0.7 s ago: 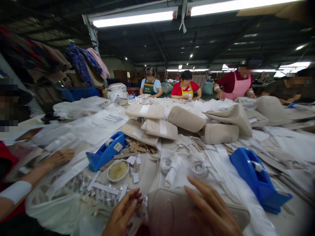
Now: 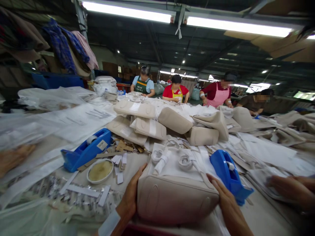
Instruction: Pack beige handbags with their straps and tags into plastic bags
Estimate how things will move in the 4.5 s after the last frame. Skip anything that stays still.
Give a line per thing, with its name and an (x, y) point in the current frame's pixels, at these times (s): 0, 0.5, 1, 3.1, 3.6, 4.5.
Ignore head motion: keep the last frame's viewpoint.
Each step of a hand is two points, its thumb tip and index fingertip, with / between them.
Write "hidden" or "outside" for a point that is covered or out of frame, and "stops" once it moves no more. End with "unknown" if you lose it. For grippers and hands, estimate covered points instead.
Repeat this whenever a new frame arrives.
beige handbag with coiled straps: (177, 185) (169, 185) (165, 184) (168, 184) (166, 184) (173, 180)
left hand: (144, 168)/(149, 165) (139, 181)/(140, 178) (149, 182)/(151, 184) (149, 179)/(145, 179) (153, 184)/(151, 173) unknown

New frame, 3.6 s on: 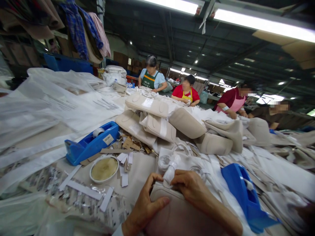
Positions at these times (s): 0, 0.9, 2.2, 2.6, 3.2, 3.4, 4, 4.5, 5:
beige handbag with coiled straps: (181, 200) (189, 196) (195, 196) (186, 193) (188, 199) (189, 203) (191, 204) stops
right hand: (177, 185)/(170, 192) (191, 206)/(181, 193) (237, 202)/(228, 199) (243, 215)/(217, 199) (229, 222)/(224, 197) (228, 223)/(228, 194) (226, 216)/(225, 185) (226, 219)/(223, 182) (228, 216)/(228, 182)

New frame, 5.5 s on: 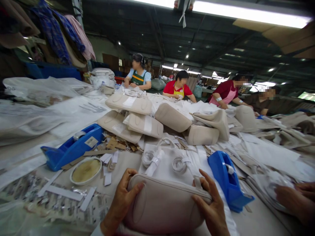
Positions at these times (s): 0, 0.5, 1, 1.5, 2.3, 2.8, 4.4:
beige handbag with coiled straps: (166, 193) (163, 193) (160, 196) (158, 198) (156, 187) (153, 190) (153, 191)
left hand: (143, 181)/(137, 177) (144, 176)/(138, 176) (145, 172)/(138, 172) (141, 180)/(142, 173) (152, 167)/(154, 156) (157, 168)/(158, 154) (166, 143)/(168, 141)
right hand: (193, 192)/(201, 172) (191, 184)/(194, 175) (182, 175)/(186, 175) (182, 185)/(186, 188) (162, 173)/(156, 169) (160, 172)/(156, 160) (163, 177)/(158, 160)

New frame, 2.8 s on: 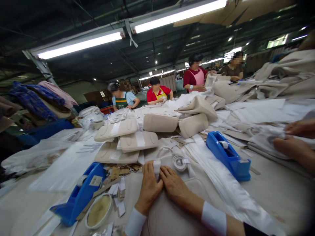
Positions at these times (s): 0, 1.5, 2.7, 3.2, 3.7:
beige handbag with coiled straps: (172, 200) (173, 201) (179, 173) stops
left hand: (159, 176)/(156, 163) (160, 150)/(161, 147) unknown
right hand: (164, 180)/(157, 170) (170, 182)/(159, 169) (106, 180)/(105, 184) (89, 169)/(90, 173) (146, 119)/(153, 120)

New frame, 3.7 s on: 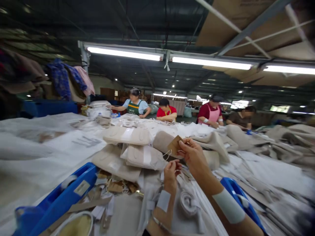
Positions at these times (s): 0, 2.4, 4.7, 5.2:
brown hang tag with string: (175, 147) (182, 167) hidden (180, 171)
left hand: (172, 159)/(174, 160) (183, 159)/(178, 163) unknown
right hand: (179, 141)/(183, 144) (181, 169)/(180, 164) unknown

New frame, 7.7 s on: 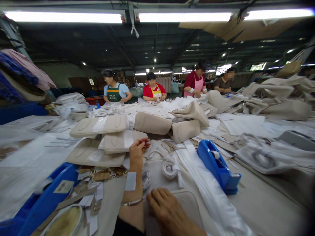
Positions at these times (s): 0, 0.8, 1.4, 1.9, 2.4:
translucent plastic bag: (204, 184) (204, 184) (213, 197) (213, 197) (209, 191)
left hand: (145, 144)/(149, 141) (155, 160)/(159, 160) stops
right hand: (154, 211)/(148, 202) (168, 175)/(164, 177) (193, 161)/(195, 157) (194, 159)/(196, 156) (188, 147)/(190, 146)

